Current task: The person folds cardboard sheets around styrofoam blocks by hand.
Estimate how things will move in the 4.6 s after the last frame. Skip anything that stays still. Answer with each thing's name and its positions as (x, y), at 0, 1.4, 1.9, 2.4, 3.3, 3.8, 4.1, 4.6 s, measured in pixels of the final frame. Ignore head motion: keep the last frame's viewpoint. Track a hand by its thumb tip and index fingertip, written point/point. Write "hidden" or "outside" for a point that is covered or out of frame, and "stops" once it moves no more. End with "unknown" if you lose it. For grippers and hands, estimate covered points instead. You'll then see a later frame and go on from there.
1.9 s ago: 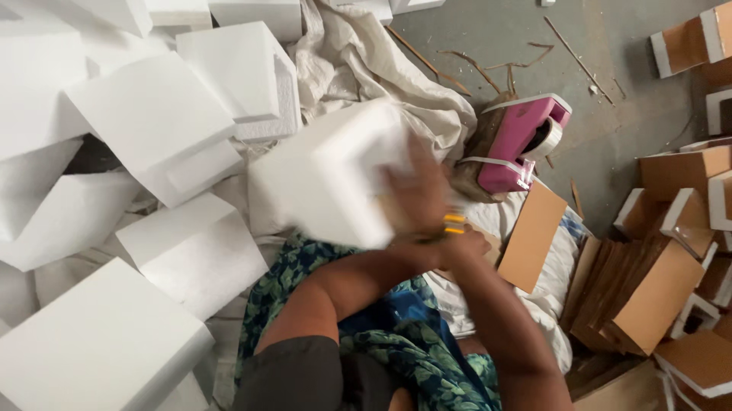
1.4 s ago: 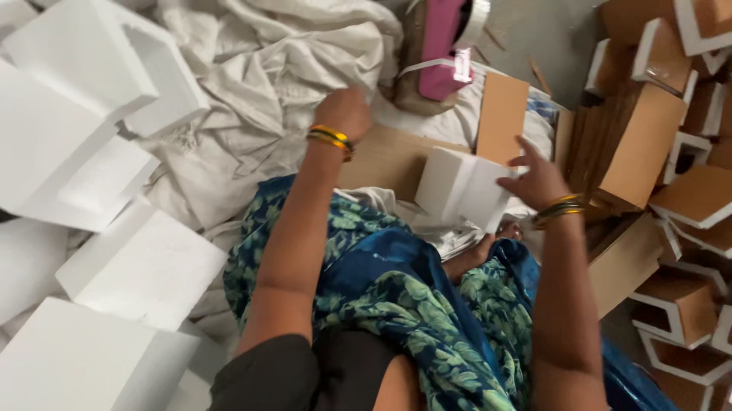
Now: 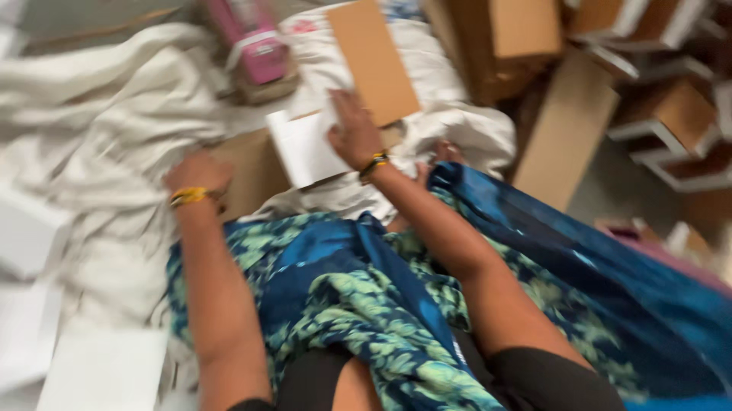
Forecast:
white U-shaped styrofoam block: (309, 146) (280, 148) (276, 147) (316, 145) (320, 145) (315, 166) (312, 119) (319, 118)
long brown cardboard sheet: (257, 169) (328, 147) (332, 145) (348, 146) (334, 169) (317, 133) (307, 112) (307, 110)
short orange-brown cardboard sheet: (373, 62) (373, 62) (373, 68) (362, 72) (353, 53) (320, 125) (310, 143) (317, 133)
left hand: (225, 165)/(206, 159) (255, 161)/(223, 137) (255, 159)/(221, 142) (316, 155)/(273, 132) (306, 197)/(287, 116) (315, 188)/(303, 129) (318, 183)/(297, 136) (319, 190)/(305, 141)
right hand: (336, 128)/(333, 89) (372, 110)/(374, 103) (386, 134)/(398, 121) (356, 148)/(349, 130) (344, 104)/(369, 49) (338, 189)/(329, 135) (314, 182)/(313, 141) (310, 171)/(322, 165)

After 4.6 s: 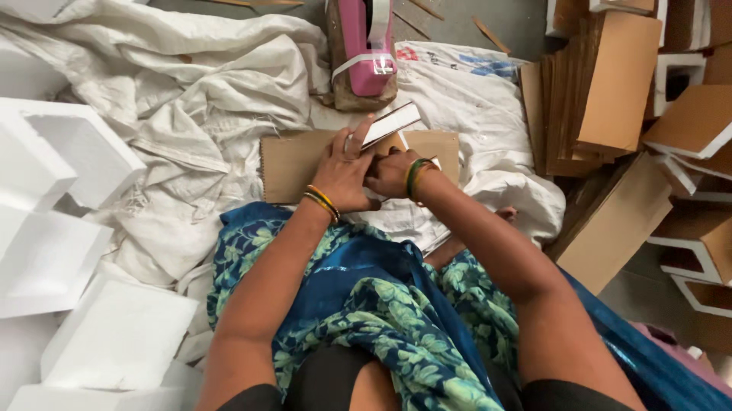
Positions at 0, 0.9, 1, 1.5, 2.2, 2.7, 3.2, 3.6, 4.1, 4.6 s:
white U-shaped styrofoam block: (387, 135) (373, 156) (373, 159) (373, 157) (365, 161) (360, 149) (360, 150) (363, 155) (368, 159) (372, 172)
long brown cardboard sheet: (390, 126) (367, 219) (370, 223) (370, 224) (365, 227) (361, 217) (360, 216) (359, 224) (363, 227) (361, 235)
short orange-brown cardboard sheet: (387, 148) (368, 162) (368, 165) (365, 158) (360, 165) (356, 154) (355, 154) (360, 165) (363, 167) (366, 176)
left hand: (375, 202)/(378, 153) (357, 127)/(351, 112) (355, 127)/(350, 117) (339, 113)/(348, 100) (364, 144)/(355, 111) (360, 131)/(357, 112) (362, 131)/(356, 108) (372, 138)/(349, 119) (377, 143)/(361, 128) (382, 152)/(371, 132)
right hand: (369, 181)/(378, 178) (404, 155)/(403, 105) (398, 159)/(395, 108) (409, 129)/(390, 103) (382, 140)/(382, 116) (393, 64)/(393, 62) (384, 145)/(388, 148) (381, 141)/(382, 146) (381, 108)/(380, 109) (388, 130)/(384, 117)

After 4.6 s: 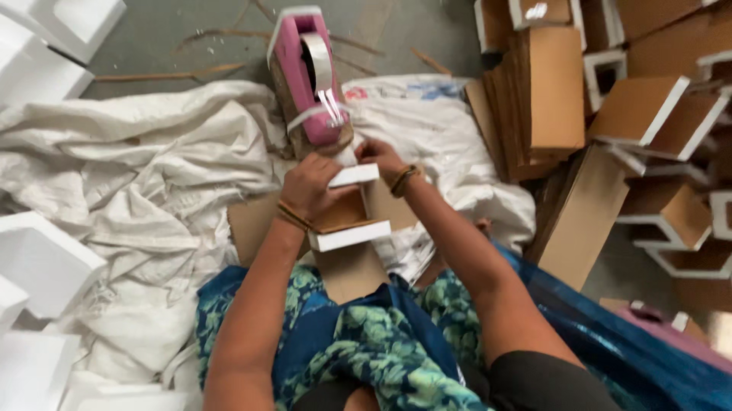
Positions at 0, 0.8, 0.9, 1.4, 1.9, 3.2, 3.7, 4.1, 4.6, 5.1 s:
white U-shaped styrofoam block: (349, 205) (359, 187) (356, 188) (353, 192) (358, 188) (365, 191) (367, 191) (363, 189) (365, 206) (397, 185)
long brown cardboard sheet: (350, 268) (355, 251) (356, 254) (352, 255) (360, 252) (373, 249) (374, 250) (340, 249) (345, 245) (389, 148)
short orange-brown cardboard sheet: (343, 210) (350, 191) (349, 192) (348, 196) (345, 200) (360, 195) (364, 195) (358, 193) (375, 214) (403, 209)
left hand: (353, 186)/(339, 170) (330, 178)/(328, 156) (331, 178)/(328, 158) (333, 179)/(335, 149) (336, 179)/(334, 154) (340, 181)/(335, 155) (333, 171)/(341, 157) (347, 173)/(339, 154) (363, 191)/(351, 168) (316, 179)/(348, 149)
right hand: (357, 162)/(351, 151) (382, 169)/(368, 148) (396, 146)/(377, 128) (344, 133)/(342, 132) (351, 176)/(349, 182) (350, 157)/(352, 154) (362, 181)/(352, 160) (376, 181)/(376, 154) (374, 186)/(352, 159) (415, 176)/(406, 177)

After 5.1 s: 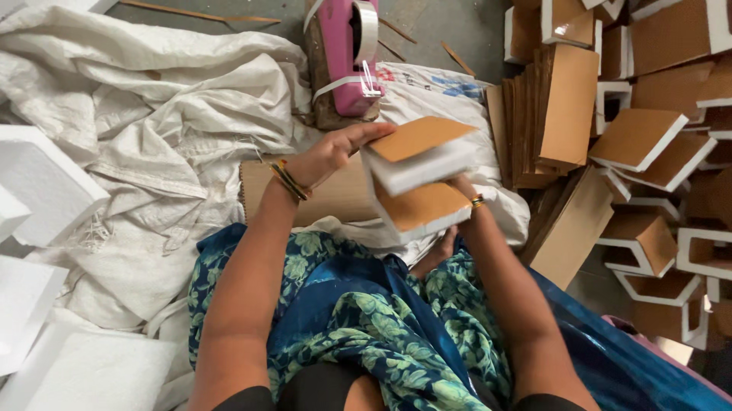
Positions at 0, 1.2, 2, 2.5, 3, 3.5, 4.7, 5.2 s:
white U-shaped styrofoam block: (419, 178) (362, 173) (358, 164) (363, 160) (366, 170) (363, 175) (376, 180) (375, 171)
long brown cardboard sheet: (419, 139) (366, 203) (365, 191) (367, 193) (371, 207) (369, 206) (383, 214) (380, 205)
short orange-brown cardboard sheet: (421, 203) (362, 175) (357, 169) (366, 164) (366, 174) (365, 180) (376, 177) (375, 172)
left hand: (356, 157)/(387, 131) (356, 156)/(356, 129) (356, 147)/(360, 122) (373, 145)/(358, 120) (369, 151)/(359, 128) (367, 159)/(364, 132) (357, 70)/(339, 88) (364, 150)/(356, 131)
right hand: (430, 173)/(420, 172) (369, 159)/(372, 134) (390, 94)/(389, 94) (376, 156)/(373, 159) (378, 111)/(374, 108) (376, 134)/(373, 133) (381, 157)/(378, 138) (377, 155)/(375, 135)

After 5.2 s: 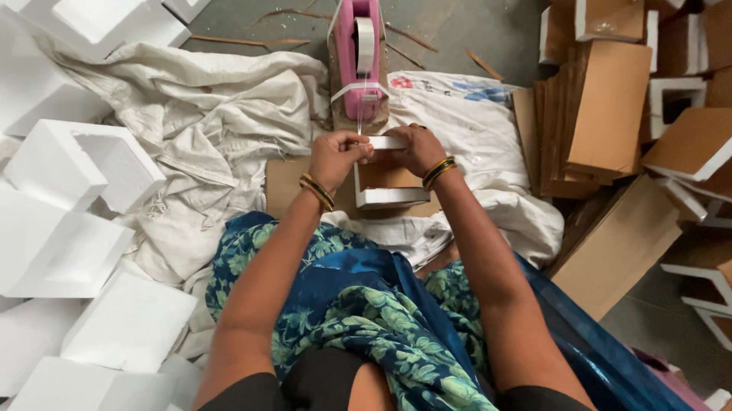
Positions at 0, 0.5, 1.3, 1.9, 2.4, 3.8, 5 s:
long brown cardboard sheet: (391, 203) (391, 204) (388, 201) (381, 199) (382, 129) (391, 139) (382, 163)
left hand: (371, 149)/(365, 132) (366, 160)/(341, 123) (369, 138)/(363, 139) (359, 151)/(354, 158) (358, 153)/(349, 131) (369, 145)/(356, 132) (367, 159)/(353, 145)
right hand: (388, 155)/(387, 137) (389, 152)/(387, 132) (389, 163)/(380, 143) (419, 163)/(417, 143) (402, 193)/(401, 187) (373, 170)/(369, 164) (374, 136)/(371, 134)

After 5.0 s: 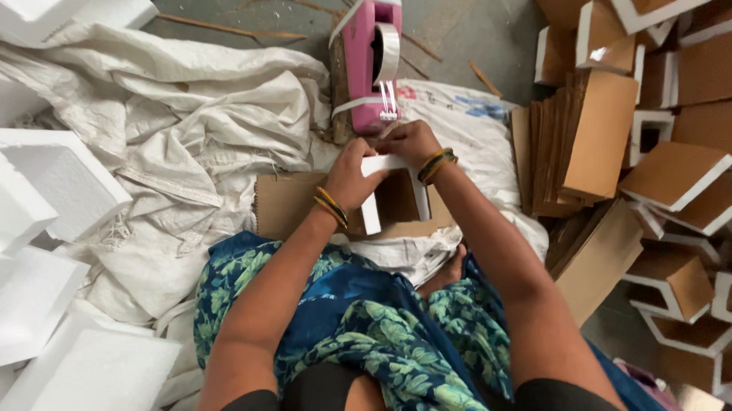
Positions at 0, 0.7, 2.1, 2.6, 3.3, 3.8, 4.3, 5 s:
white U-shaped styrofoam block: (391, 188) (397, 160) (576, 135) hidden hidden hidden hidden hidden
long brown cardboard sheet: (400, 177) (419, 136) (570, 137) hidden hidden hidden hidden hidden
short orange-brown cardboard sheet: (396, 194) (409, 163) hidden hidden hidden hidden hidden hidden
long brown cardboard sheet: (352, 208) (352, 208) (352, 208) (357, 201) (314, 207) (354, 190) (358, 182) (355, 177)
white U-shaped styrofoam block: (60, 183) (60, 183) (60, 183) (60, 183) (73, 181) (434, 168) (411, 192) (414, 174)
left hand: (385, 171)/(371, 157) (384, 154)/(362, 148) (364, 129)/(387, 143) (404, 178)/(406, 165) (403, 187)/(400, 163) (308, 158)/(304, 159) (331, 186)/(332, 161) (335, 144)/(333, 144)
right hand: (387, 144)/(383, 142) (489, 166)/(484, 166) (596, 200)/(621, 180) (566, 92)/(571, 80) (127, 170)/(95, 169) (458, 190)/(485, 169) (428, 218)/(454, 181) (433, 201)/(462, 167)

